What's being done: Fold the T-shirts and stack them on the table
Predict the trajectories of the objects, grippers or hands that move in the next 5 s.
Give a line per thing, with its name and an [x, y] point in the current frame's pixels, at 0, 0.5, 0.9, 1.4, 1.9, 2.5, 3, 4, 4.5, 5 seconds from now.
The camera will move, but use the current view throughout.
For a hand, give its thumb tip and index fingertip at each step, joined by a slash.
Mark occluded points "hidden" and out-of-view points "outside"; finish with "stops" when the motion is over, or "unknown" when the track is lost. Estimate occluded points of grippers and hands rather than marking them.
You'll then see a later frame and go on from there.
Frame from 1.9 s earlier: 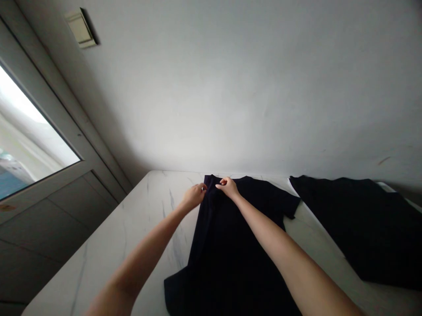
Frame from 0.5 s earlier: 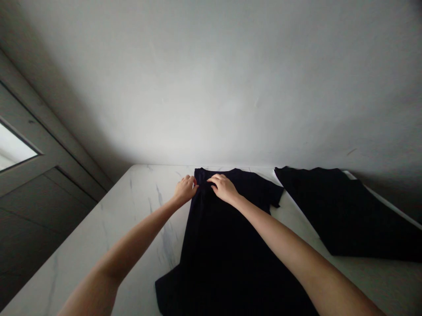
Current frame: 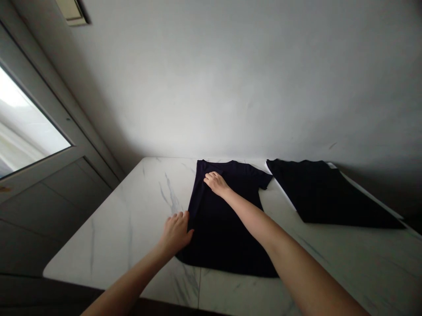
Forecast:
navy T-shirt: [229, 215] [231, 212] [232, 212] [231, 214] [230, 215] [226, 215] [227, 215] [230, 213] [228, 214] [223, 207]
left hand: [190, 228]/[189, 220] [182, 240]/[184, 231] [184, 256]/[194, 245] [189, 256]/[198, 253] [193, 259]/[201, 257] [200, 193]/[201, 181] [202, 206]/[202, 183] [202, 266]/[206, 231] [200, 238]/[209, 227] [212, 169]/[210, 162]
right hand: [208, 180]/[205, 185] [200, 224]/[199, 218] [189, 261]/[183, 245] [195, 306]/[186, 282] [194, 203]/[193, 194] [204, 185]/[209, 187] [207, 187]/[210, 184] [203, 217]/[199, 202] [207, 184]/[207, 185] [209, 186]/[206, 181]

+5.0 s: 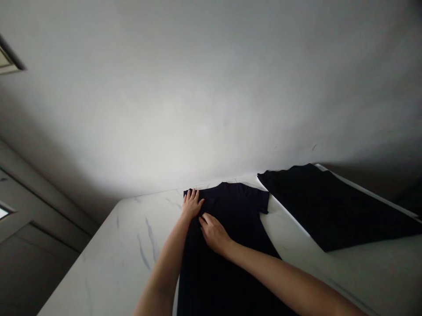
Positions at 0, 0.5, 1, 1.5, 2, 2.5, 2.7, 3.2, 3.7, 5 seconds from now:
navy T-shirt: [226, 250] [233, 253] [226, 252] [234, 251] [231, 256] [226, 258] [226, 256] [224, 252] [223, 252] [229, 270]
left hand: [203, 199]/[199, 190] [218, 195]/[218, 191] [253, 189]/[255, 192] unknown
right hand: [203, 226]/[199, 219] [245, 198]/[240, 195] [260, 192]/[262, 189] [238, 204]/[238, 196] [263, 233]/[260, 228] [248, 231]/[242, 226] [241, 239]/[236, 230] [232, 191]/[226, 186] [228, 193]/[226, 185] [264, 268]/[269, 263]

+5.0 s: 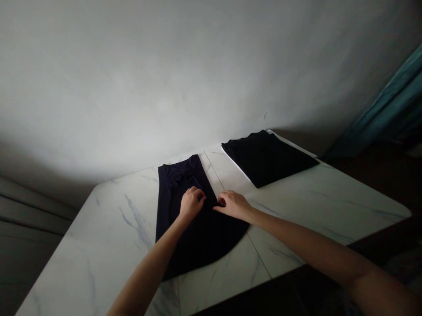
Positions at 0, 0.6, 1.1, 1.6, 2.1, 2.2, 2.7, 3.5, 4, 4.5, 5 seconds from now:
navy T-shirt: [191, 213] [187, 210] [186, 212] [192, 213] [190, 212] [189, 212] [191, 214] [188, 212] [186, 213] [185, 213] [183, 209]
left hand: [202, 197]/[203, 196] [230, 258]/[230, 235] [206, 223]/[213, 226] [203, 179]/[206, 173] [204, 179]/[206, 171] [204, 179]/[207, 171] [202, 184]/[205, 175] [163, 235]/[167, 220] [149, 273]/[169, 264] [156, 268]/[175, 258] [155, 270]/[169, 254]
right hand: [215, 206]/[219, 203] [219, 228]/[214, 223] [215, 263]/[209, 239] [206, 199]/[200, 189] [210, 249]/[198, 227] [215, 265]/[199, 244] [206, 212]/[200, 199] [191, 222]/[184, 206] [192, 271]/[175, 254] [202, 259]/[190, 249] [226, 262]/[215, 243]

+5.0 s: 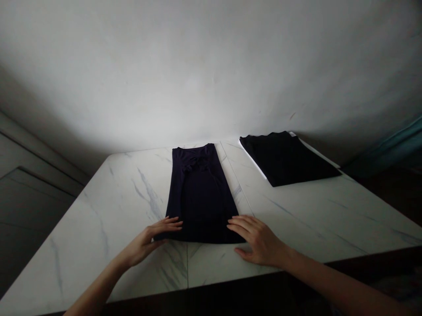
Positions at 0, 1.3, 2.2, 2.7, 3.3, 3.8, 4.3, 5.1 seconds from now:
navy T-shirt: [199, 191] [202, 210] [199, 185] [198, 183] [198, 180] [199, 180] [197, 180] [198, 184]
right hand: [236, 247]/[227, 228] [251, 226]/[241, 223] [215, 157]/[216, 160] [211, 159]/[212, 154] [201, 174]/[205, 165] [201, 188]/[200, 175] [206, 190]/[209, 176] [199, 163]/[203, 155]

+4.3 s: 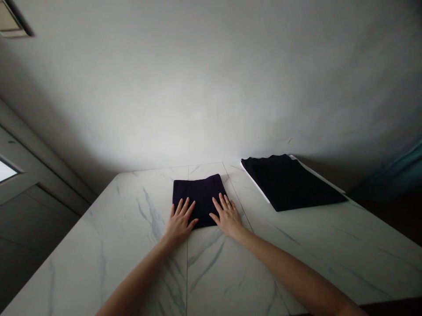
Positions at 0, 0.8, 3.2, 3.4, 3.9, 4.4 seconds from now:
left hand: [198, 218]/[196, 201] [194, 188]/[190, 180] [175, 222]/[171, 224] [174, 222]/[171, 221] [174, 207]/[171, 206] [172, 208]/[174, 204]
right hand: [209, 213]/[212, 197] [202, 184]/[207, 176] [233, 218]/[242, 223] [233, 215]/[241, 222] [225, 199]/[231, 208] [228, 198]/[229, 199]

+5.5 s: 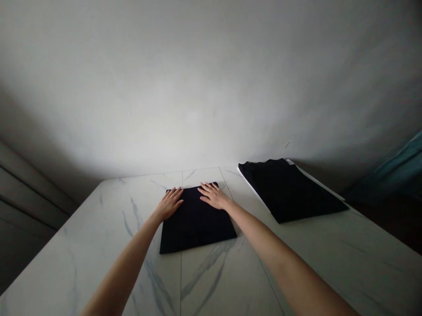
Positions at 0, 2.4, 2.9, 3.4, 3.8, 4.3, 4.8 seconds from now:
navy T-shirt: [195, 219] [287, 174] [282, 186] [281, 185] [280, 187] stops
left hand: [182, 201]/[185, 190] [270, 167]/[260, 160] [277, 193]/[266, 185] [275, 197]/[263, 188] [257, 174]/[248, 175] [255, 173]/[250, 172] [252, 172]/[250, 173]
right hand: [200, 198]/[197, 189] [298, 160]/[290, 161] [295, 177]/[292, 175] [304, 182]/[301, 181] [294, 173]/[295, 176] [291, 169]/[289, 166] [293, 166]/[290, 166]

